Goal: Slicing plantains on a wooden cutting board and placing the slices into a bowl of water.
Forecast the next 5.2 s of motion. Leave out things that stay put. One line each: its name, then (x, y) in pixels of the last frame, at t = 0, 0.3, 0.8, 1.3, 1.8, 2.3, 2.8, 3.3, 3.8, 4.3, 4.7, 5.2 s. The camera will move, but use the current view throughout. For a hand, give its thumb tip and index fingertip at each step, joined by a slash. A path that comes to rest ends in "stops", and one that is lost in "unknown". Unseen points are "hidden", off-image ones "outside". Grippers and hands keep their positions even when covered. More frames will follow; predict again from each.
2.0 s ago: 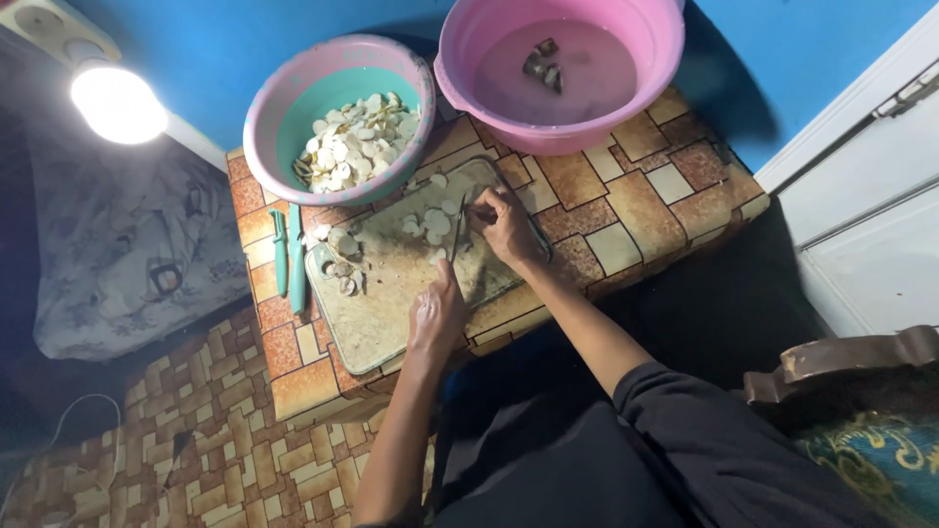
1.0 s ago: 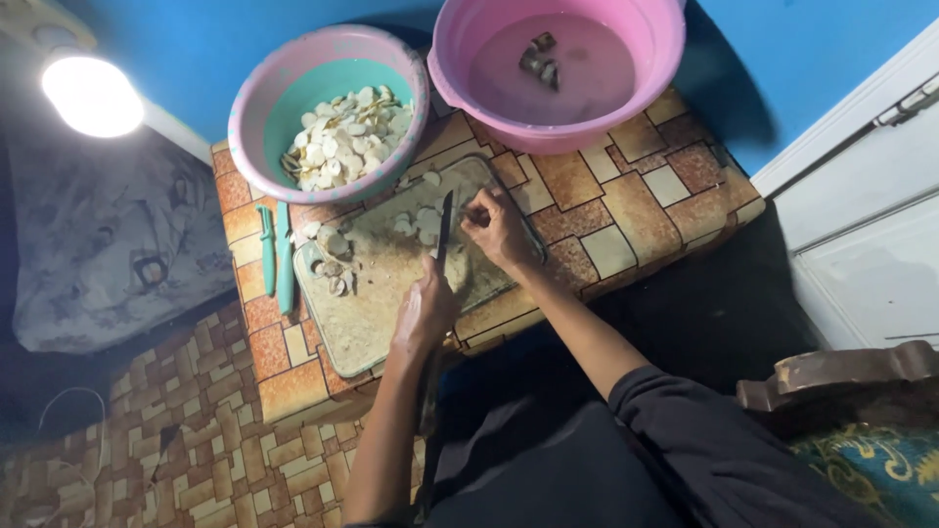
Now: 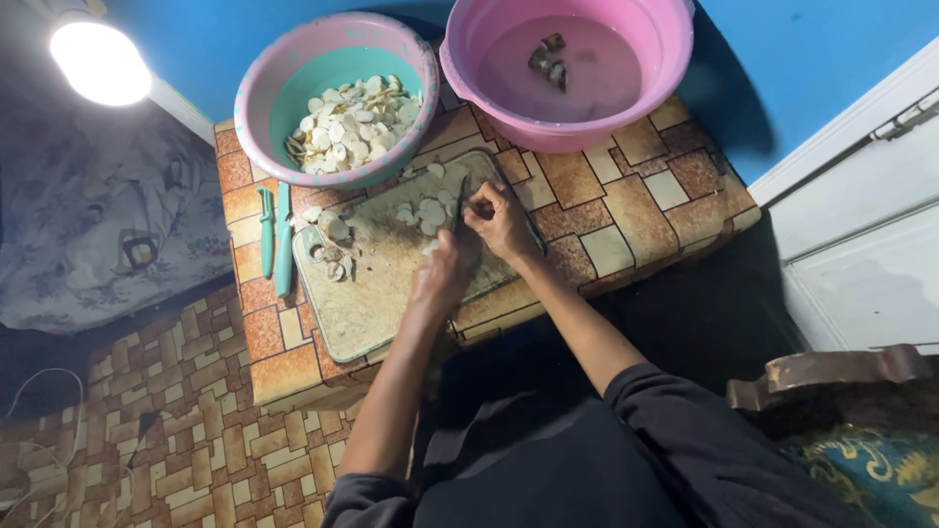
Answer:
large black knife with wooden handle: (448, 255) (446, 260) (456, 250) (441, 266) (452, 280) (454, 254) (461, 261) (452, 260) (454, 276) (461, 255) (457, 253) (428, 279)
left hand: (471, 279)/(452, 252) (458, 296)/(449, 266) (463, 276)/(458, 258) (453, 297)/(444, 271) (467, 306)/(457, 284) (463, 279)/(457, 261) (489, 285)/(464, 263) (472, 279)/(456, 261) (459, 308)/(453, 280) (469, 278)/(464, 263) (482, 250)/(466, 236) (448, 271)/(439, 242)

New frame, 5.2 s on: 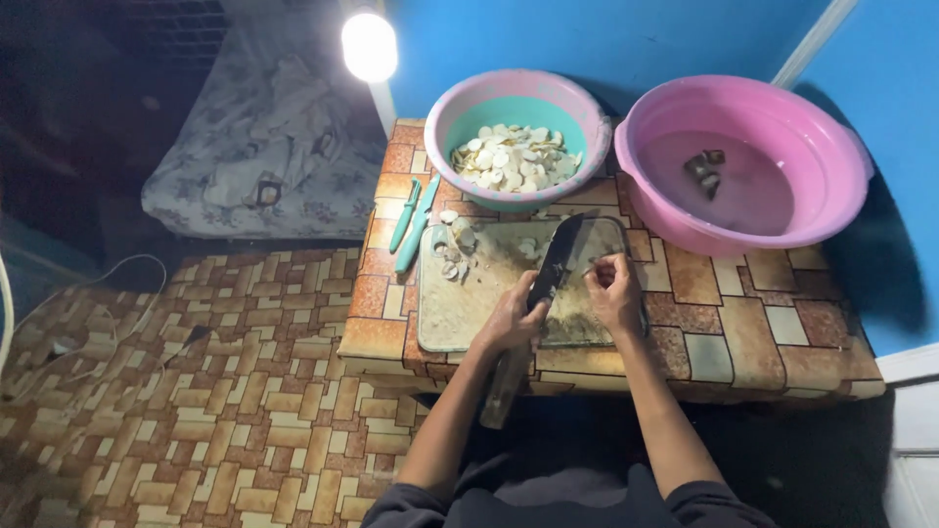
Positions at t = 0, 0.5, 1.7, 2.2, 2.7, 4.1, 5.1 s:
left hand: (554, 309)/(555, 280) (538, 298)/(539, 284) (543, 302)/(547, 289) (542, 300)/(543, 285) (540, 300)/(538, 286) (536, 294)/(534, 280) (543, 343)/(540, 323)
right hand: (590, 271)/(598, 263) (585, 271)/(595, 265) (605, 254)/(619, 246) (586, 240)/(596, 233) (599, 262)/(608, 255) (580, 276)/(599, 265) (589, 277)/(602, 266)

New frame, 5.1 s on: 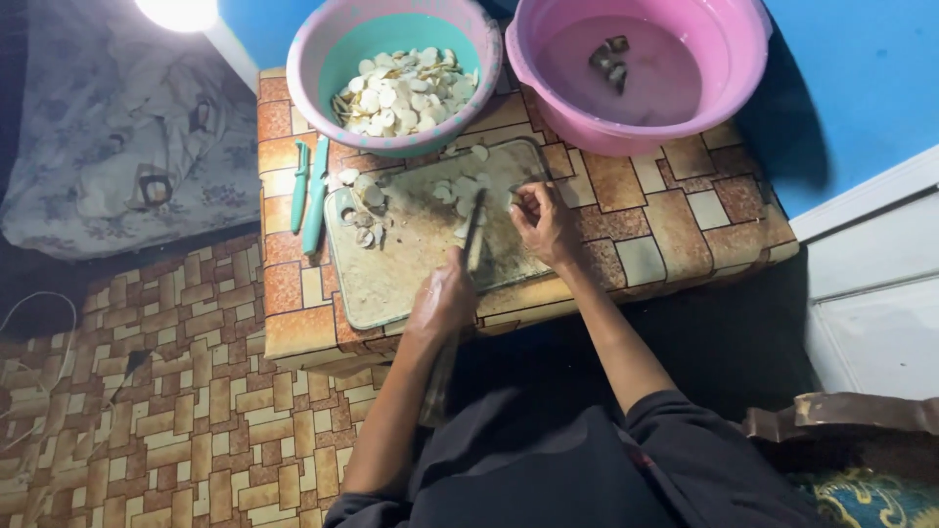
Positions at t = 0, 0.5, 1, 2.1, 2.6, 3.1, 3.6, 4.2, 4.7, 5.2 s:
large black knife with wooden handle: (461, 276) (424, 284) (407, 288) (409, 283) (405, 279) (403, 277) (407, 279) stops
plantain piece: (518, 201) (502, 186) stops
handful of plantain slices: (462, 195) (462, 195) (462, 195) (451, 211) (432, 89) (419, 85) hidden hidden hidden hidden
left hand: (474, 291)/(467, 271) (433, 279)/(431, 263) (411, 278)/(412, 268) (413, 278)/(414, 268) (407, 279)/(406, 267) (406, 278)/(407, 267) (410, 281)/(409, 269) stops
right hand: (508, 209)/(519, 193) (503, 157)/(504, 153) (507, 167)/(511, 167) (429, 221)/(444, 201) (421, 77)/(432, 90) (413, 85)/(424, 91) (468, 232)/(460, 220) (479, 210)/(482, 203) (437, 122)/(435, 109) (484, 231)/(481, 221)

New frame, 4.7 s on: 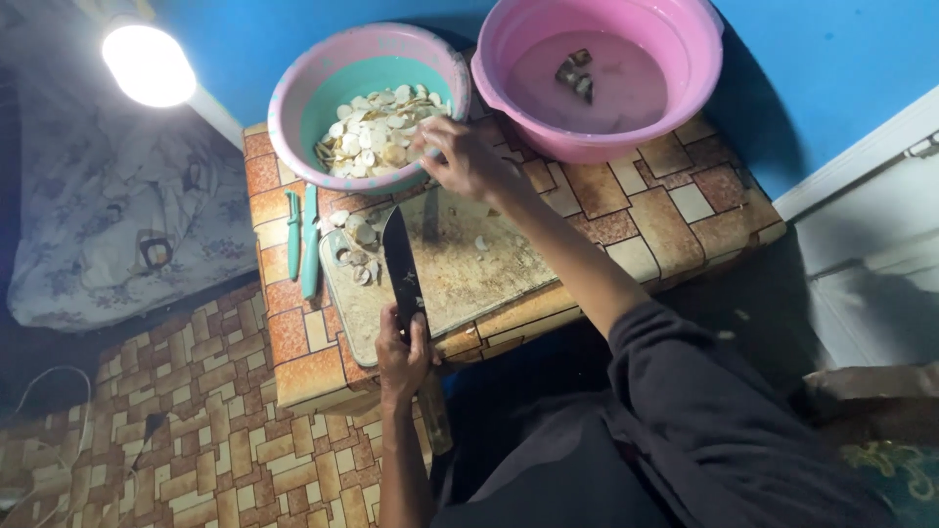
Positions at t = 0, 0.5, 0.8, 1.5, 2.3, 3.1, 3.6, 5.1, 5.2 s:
large black knife with wooden handle: (412, 315) (413, 314) (413, 318) (408, 317) (463, 309) (478, 295) (477, 294) (480, 270) (469, 269)
left hand: (417, 317)/(414, 308) (416, 313)/(415, 304) (417, 313)/(414, 304) (415, 317)/(410, 310) (469, 306)/(464, 291) (478, 320)/(477, 296) (476, 318)/(479, 301) (482, 287)/(475, 263) (484, 285)/(477, 271)
right hand: (418, 160)/(415, 148) (480, 254)/(475, 246) (482, 257)/(476, 246) (391, 138)/(386, 114) (493, 216)/(491, 201) (491, 214)/(494, 208) stops

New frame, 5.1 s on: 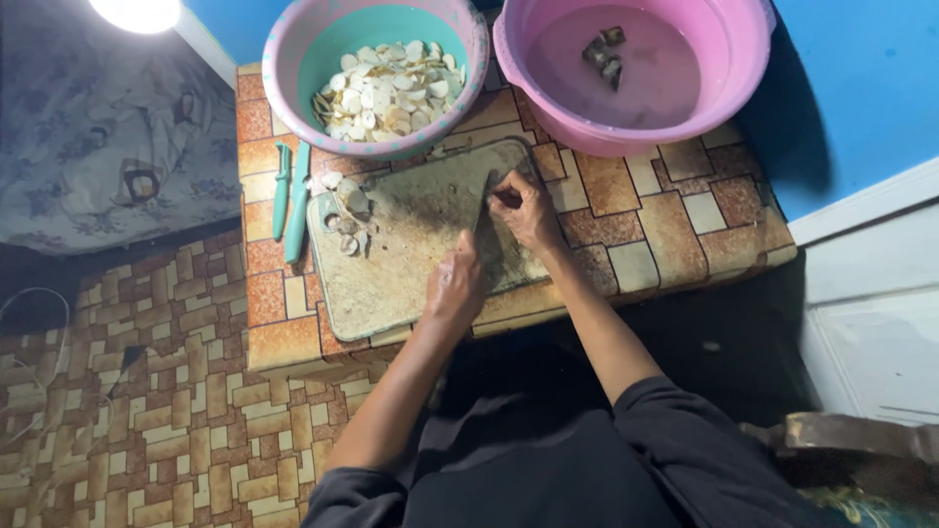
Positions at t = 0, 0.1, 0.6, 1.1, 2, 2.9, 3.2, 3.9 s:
large black knife with wooden handle: (471, 252) (460, 251) (464, 271) (471, 242) (467, 254) (453, 267) (424, 290) (409, 282)
plantain piece: (500, 195) (499, 195) (499, 194) (501, 188) (501, 188) (500, 188) (505, 189) (481, 197)
left hand: (471, 270)/(467, 244) (473, 269)/(468, 253) (462, 301)/(467, 280) (472, 264)/(473, 251) (468, 282)/(470, 259) (472, 281)/(459, 255) (441, 284)/(435, 277) (420, 275)/(414, 270)
right hand: (490, 197)/(497, 190) (489, 197)/(494, 190) (485, 198)/(491, 190) (489, 188)/(494, 184) (487, 189)/(492, 183) (491, 195)/(495, 181) (500, 197)/(507, 184) (433, 80)/(434, 61)

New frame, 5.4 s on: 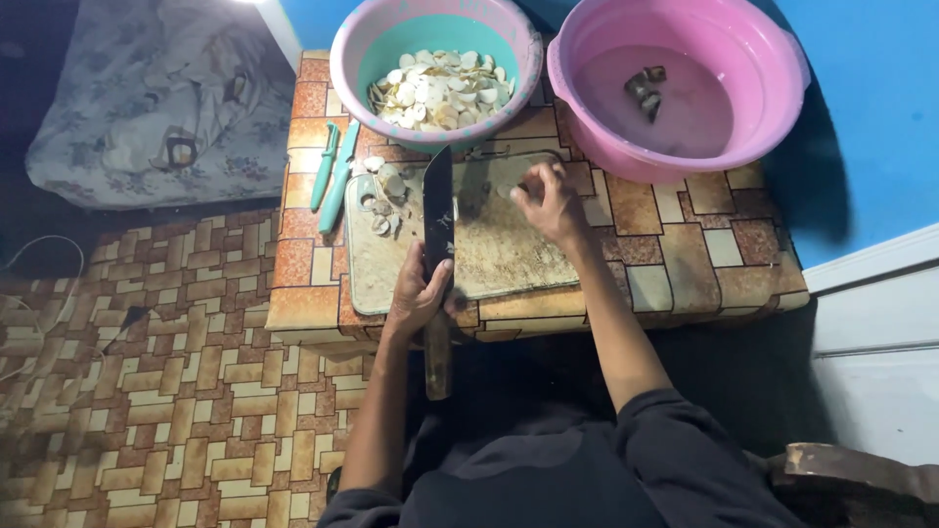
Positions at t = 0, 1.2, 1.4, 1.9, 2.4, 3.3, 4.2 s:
large black knife with wooden handle: (437, 264) (438, 270) (438, 270) (435, 271) (434, 270) (426, 265) (415, 251)
left hand: (443, 260)/(441, 254) (452, 265)/(449, 256) (453, 265)/(451, 257) (448, 265)/(444, 259) (448, 266)/(444, 260) (436, 263)/(431, 259) (428, 246)/(422, 246)
right hand: (515, 193)/(526, 180) (519, 205)/(524, 188) (519, 207)/(524, 188) (519, 207)/(523, 191) (518, 208)/(522, 192) (466, 101)/(462, 81) (425, 101)/(417, 73)

